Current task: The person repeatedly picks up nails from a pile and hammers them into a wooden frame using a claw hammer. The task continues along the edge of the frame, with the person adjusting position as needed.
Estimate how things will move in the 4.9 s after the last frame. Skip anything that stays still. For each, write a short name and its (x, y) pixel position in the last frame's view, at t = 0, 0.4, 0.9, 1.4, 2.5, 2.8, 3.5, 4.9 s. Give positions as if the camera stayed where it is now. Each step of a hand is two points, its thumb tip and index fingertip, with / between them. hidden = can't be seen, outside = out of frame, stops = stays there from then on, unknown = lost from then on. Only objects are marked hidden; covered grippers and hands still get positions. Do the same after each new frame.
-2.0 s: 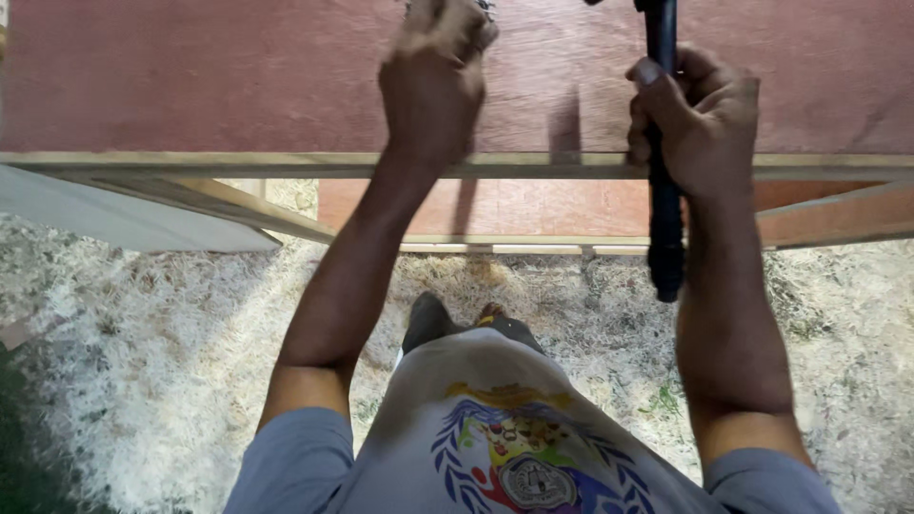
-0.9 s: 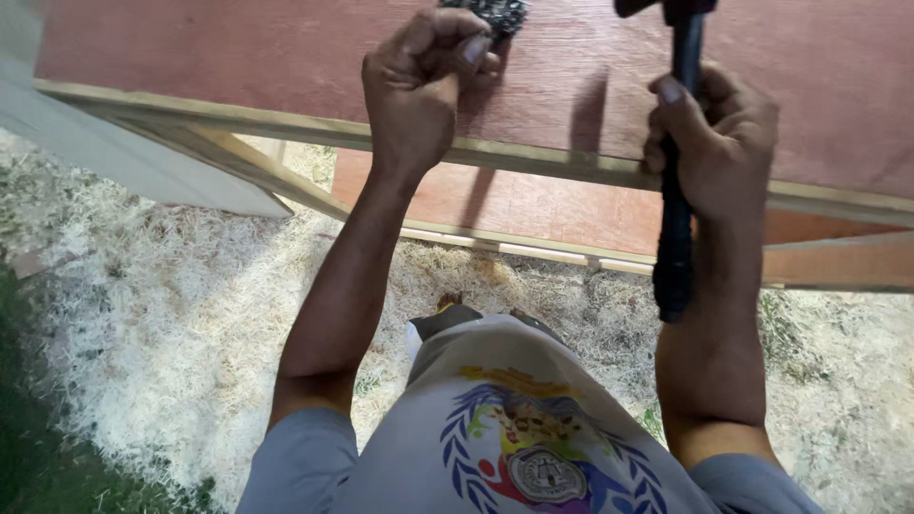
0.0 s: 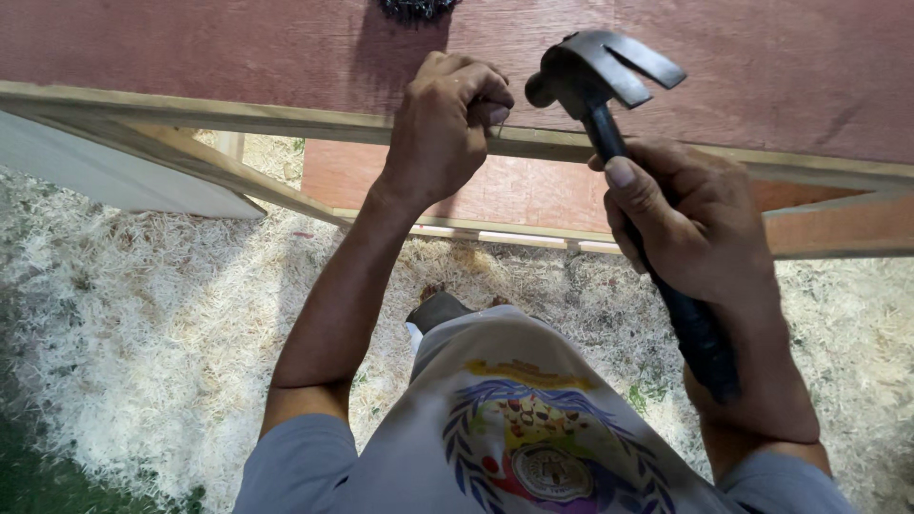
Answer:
claw hammer with black handle: (617, 164) (609, 161) (598, 161) (628, 144) (754, 160) (745, 178) (763, 193) (673, 254)
left hand: (496, 107)/(501, 108) (491, 108)/(501, 112) (492, 108)/(499, 116) (484, 80)/(489, 70) (597, 110)/(603, 108) (589, 110)/(597, 107) (597, 116)/(599, 110) (567, 139)/(561, 93)
right hand: (622, 166)/(604, 178) (611, 158)/(588, 181) (598, 132)/(577, 170) (639, 135)/(612, 168) (770, 119)/(714, 141) (756, 164)/(716, 183) (770, 179)/(722, 195) (658, 250)/(670, 225)

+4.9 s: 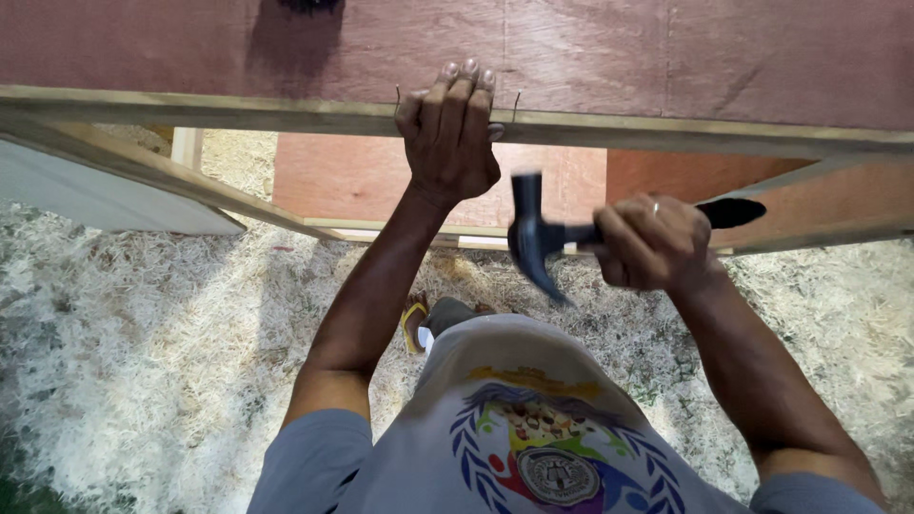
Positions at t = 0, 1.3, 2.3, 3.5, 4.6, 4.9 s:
claw hammer with black handle: (607, 231) (625, 139) (768, 115) (676, 89) (650, 67) (573, 73)
left hand: (491, 121)/(485, 77) (491, 110)/(492, 79) (495, 117)/(492, 77) (422, 126)/(368, 68) (423, 133)/(390, 85) (426, 131)/(392, 85)
right hand: (591, 228)/(603, 203) (649, 130)/(649, 126) (700, 126)/(706, 111) (650, 104)/(634, 132) (534, 133)/(545, 123) (545, 98)/(536, 127)

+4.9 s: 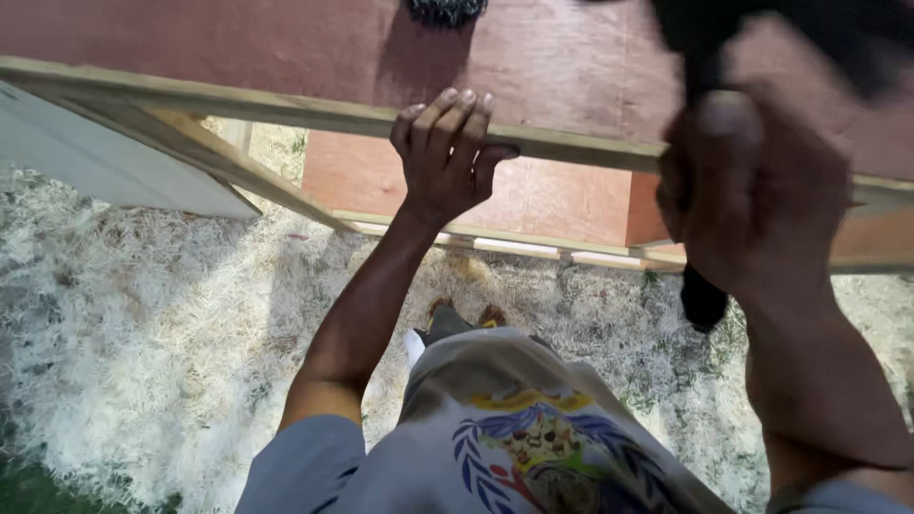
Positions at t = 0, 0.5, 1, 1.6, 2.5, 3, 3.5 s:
claw hammer with black handle: (706, 121) (798, 201) (680, 132) (630, 131) (767, 234) (673, 225) (664, 132)
container of nails: (444, 10) (444, 10) (444, 10) (444, 10) (444, 10) (444, 10) outside
left hand: (514, 147)/(488, 102) (559, 203)/(537, 163) (625, 117)/(623, 101) (616, 79)/(611, 73) (607, 83)/(581, 84) (503, 112)/(501, 109) (436, 18)/outside
right hand: (677, 142)/(655, 164) (758, 188)/(724, 203) (664, 98)/(679, 87) (630, 213)/(650, 185) (858, 248)/(842, 223) (578, 201)/(612, 186) (569, 232)/(575, 188)

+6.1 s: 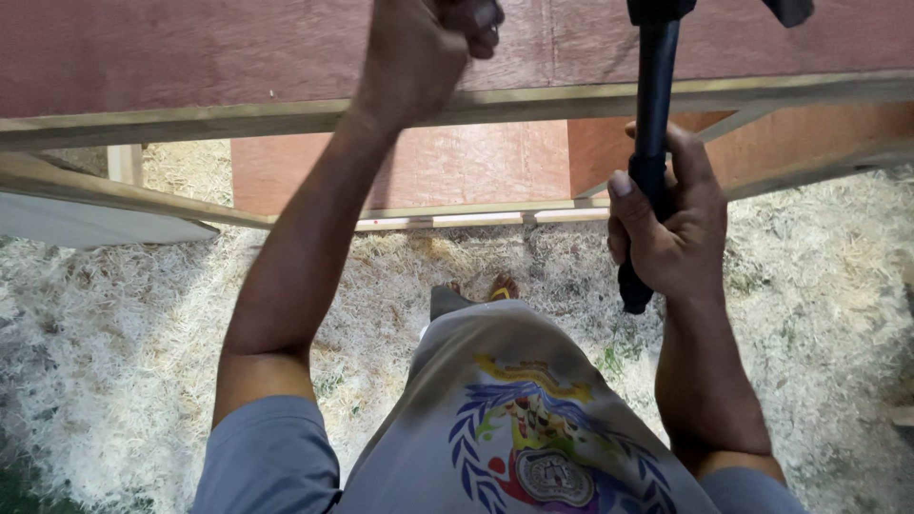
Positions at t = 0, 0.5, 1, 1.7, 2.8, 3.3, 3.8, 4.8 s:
claw hammer with black handle: (651, 121) (638, 129) (629, 130) (701, 123) (702, 80) (641, 11) (721, 25) (793, 68)
thin metal nail: (496, 27) hidden hidden (513, 83) (511, 74) stops
right hand: (617, 173)/(634, 129) (608, 175)/(630, 139) (605, 176)/(628, 142) (680, 142)/(716, 144) (671, 92)/(688, 99) (611, 20)/(620, 42) (687, 44)/(691, 48) (768, 91)/(803, 75)

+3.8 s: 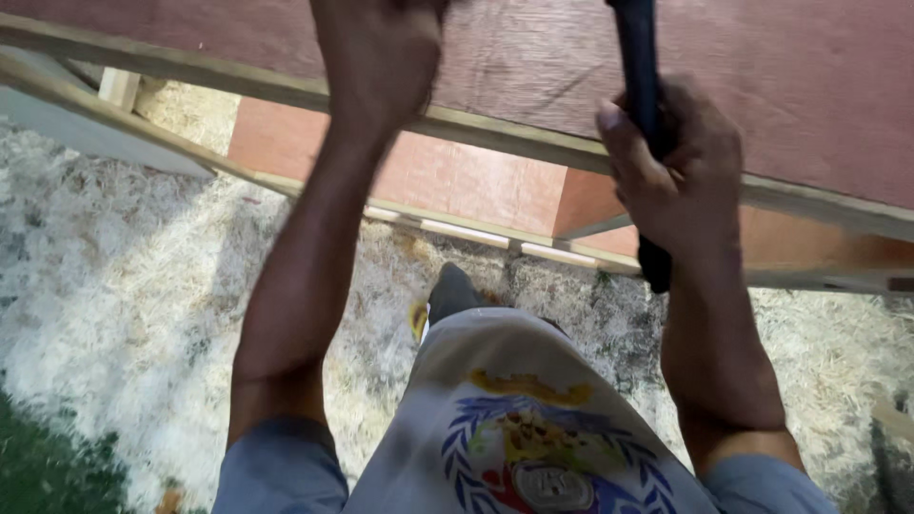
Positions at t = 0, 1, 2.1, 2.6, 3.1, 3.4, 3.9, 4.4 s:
claw hammer with black handle: (644, 100) (703, 161) (714, 135) (697, 115) (736, 122) (837, 142) (815, 154) (809, 177)
thin metal nail: hidden hidden hidden hidden hidden (667, 98) (647, 135) (649, 136)
right hand: (607, 109)/(616, 115) (676, 178)/(713, 172) (679, 151)/(710, 148) (670, 96)/(680, 113) (708, 114)/(714, 128) (799, 157)/(823, 166) (791, 178)/(822, 169) (800, 201)/(834, 188)

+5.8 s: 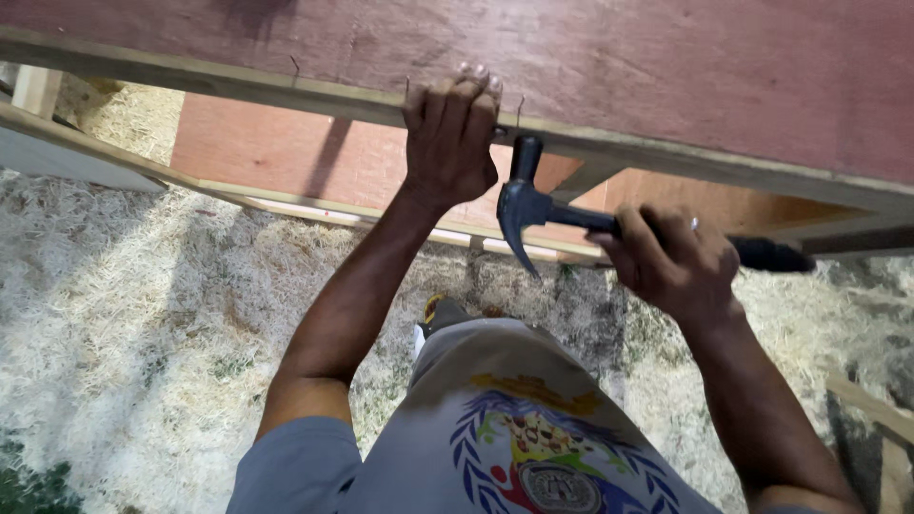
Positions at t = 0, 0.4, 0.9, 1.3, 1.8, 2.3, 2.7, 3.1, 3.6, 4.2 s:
claw hammer with black handle: (621, 226) (612, 223) (712, 98) (835, 141) (744, 102) (619, 146) (615, 141) (616, 133) (597, 106) (666, 185)
left hand: (483, 119)/(492, 89) (484, 118)/(491, 93) (485, 122)/(492, 94) (485, 125)/(491, 100) (485, 128)/(491, 101) (495, 120)/(490, 103) (499, 121)/(490, 107) (494, 115)/(485, 105) (410, 130)/(361, 68) (410, 121)/(397, 102)
right hand: (600, 233)/(626, 213) (609, 228)/(628, 208) (717, 147)/(720, 160) (725, 125)/(722, 136) (695, 163)/(706, 181) (642, 145)/(656, 159) (644, 140)/(657, 151) (644, 152)/(659, 159) (589, 154)/(615, 122) (578, 161)/(597, 104)

